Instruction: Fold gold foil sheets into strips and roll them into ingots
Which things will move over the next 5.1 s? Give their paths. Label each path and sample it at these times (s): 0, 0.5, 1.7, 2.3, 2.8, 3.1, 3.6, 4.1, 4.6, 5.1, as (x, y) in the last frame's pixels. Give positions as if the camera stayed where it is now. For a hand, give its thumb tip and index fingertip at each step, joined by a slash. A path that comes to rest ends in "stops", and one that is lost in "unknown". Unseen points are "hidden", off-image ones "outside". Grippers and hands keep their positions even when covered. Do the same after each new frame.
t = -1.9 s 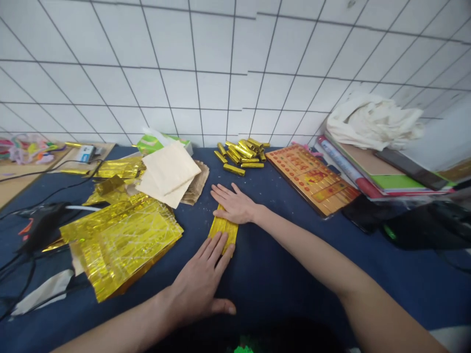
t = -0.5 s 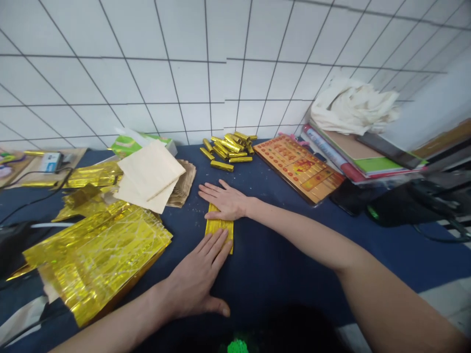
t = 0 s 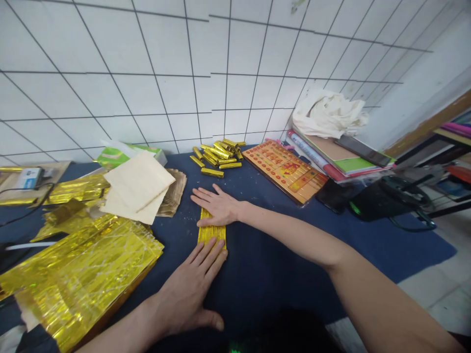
right hand: (196, 227)/(190, 198) (188, 248)/(180, 219) (190, 215)/(187, 192) (186, 232)/(184, 200) (189, 220)/(185, 197) (189, 206)/(188, 188) (189, 208)/(187, 188) (186, 212)/(187, 184) (187, 213)/(186, 191) unknown

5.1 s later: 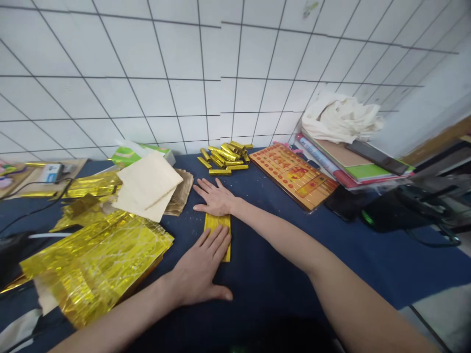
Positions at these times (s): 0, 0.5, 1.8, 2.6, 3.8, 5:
beige-backed foil sheet: (150, 179) (150, 179) (150, 179) (150, 179) outside (176, 247)
left hand: (234, 301)/(231, 235) (230, 329)/(231, 249) unknown

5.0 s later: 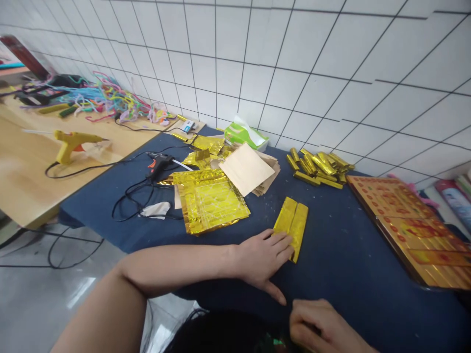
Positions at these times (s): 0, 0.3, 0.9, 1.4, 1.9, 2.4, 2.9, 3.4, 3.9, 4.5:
beige-backed foil sheet: (295, 222) (289, 199) (242, 172) (216, 162) (213, 168) (215, 174) stops
beige-backed foil sheet: (246, 170) (246, 170) (233, 172) (222, 175) hidden hidden hidden hidden hidden hidden
right hand: (292, 310)/(312, 340) (275, 166)/(280, 182) (249, 155)/(256, 147) (234, 153)/(230, 149) (231, 164)/(229, 154) (266, 232)/(260, 203) (269, 193)/(272, 177) unknown

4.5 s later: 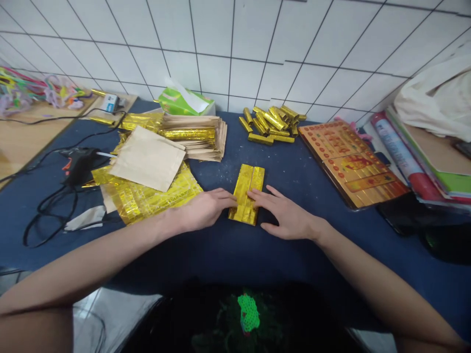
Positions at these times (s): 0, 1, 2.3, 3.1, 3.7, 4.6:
folded gold foil strip: (247, 193) (248, 191) (250, 187) (251, 188) (247, 187) (242, 183)
left hand: (225, 205)/(239, 206) (230, 211)/(240, 205) (238, 204)/(241, 208) (239, 201)/(232, 205) (238, 201)/(231, 202) (237, 214)/(251, 201)
right hand: (263, 224)/(251, 209) (260, 214)/(252, 210) (260, 209)/(258, 213) (259, 205)/(265, 212) (258, 202)/(264, 210) (258, 195)/(263, 205)

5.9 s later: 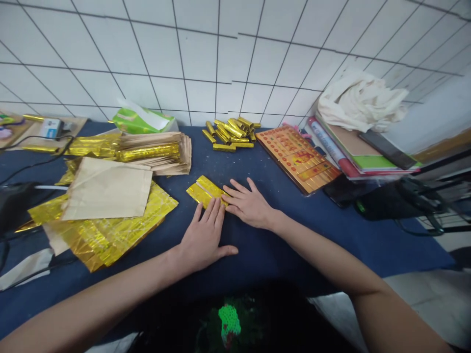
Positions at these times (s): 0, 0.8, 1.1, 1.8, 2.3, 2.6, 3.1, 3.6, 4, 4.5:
folded gold foil strip: (208, 193) (209, 195) (209, 194) (215, 198) (214, 198) (215, 197) (214, 199) (213, 200) (212, 201) (222, 208)
left hand: (236, 250)/(225, 207) (219, 258)/(220, 219) (233, 251)/(227, 212) (233, 243)/(229, 202) (234, 244)/(230, 203) (234, 244)/(230, 203) (233, 245)/(228, 203) (229, 245)/(231, 208) (237, 244)/(230, 206) (225, 222)/(223, 199)
right hand: (227, 207)/(220, 197) (228, 208)/(223, 198) (228, 202)/(223, 190) (233, 199)/(225, 187) (273, 160)/(288, 140) (269, 166)/(272, 146) (230, 207)/(221, 192) (233, 207)/(219, 194) (234, 200)/(223, 194) (234, 198)/(220, 192)

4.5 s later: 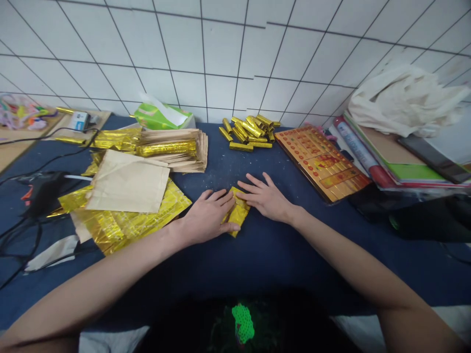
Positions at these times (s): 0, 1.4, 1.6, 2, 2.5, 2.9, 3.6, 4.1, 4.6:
left hand: (239, 225)/(238, 201) (230, 197)/(228, 192) (237, 197)/(231, 189) (229, 194)/(229, 194) (230, 184)/(227, 188) (227, 183)/(223, 191) (225, 197)/(228, 197) (226, 227)/(237, 210) (226, 228)/(235, 210)
right hand: (250, 200)/(235, 193) (241, 198)/(247, 196) (241, 202)/(246, 197) (240, 198)/(242, 193) (243, 185)/(248, 197) (242, 184)/(249, 196) (239, 190)/(242, 188) (255, 214)/(243, 216) (247, 214)/(242, 216)

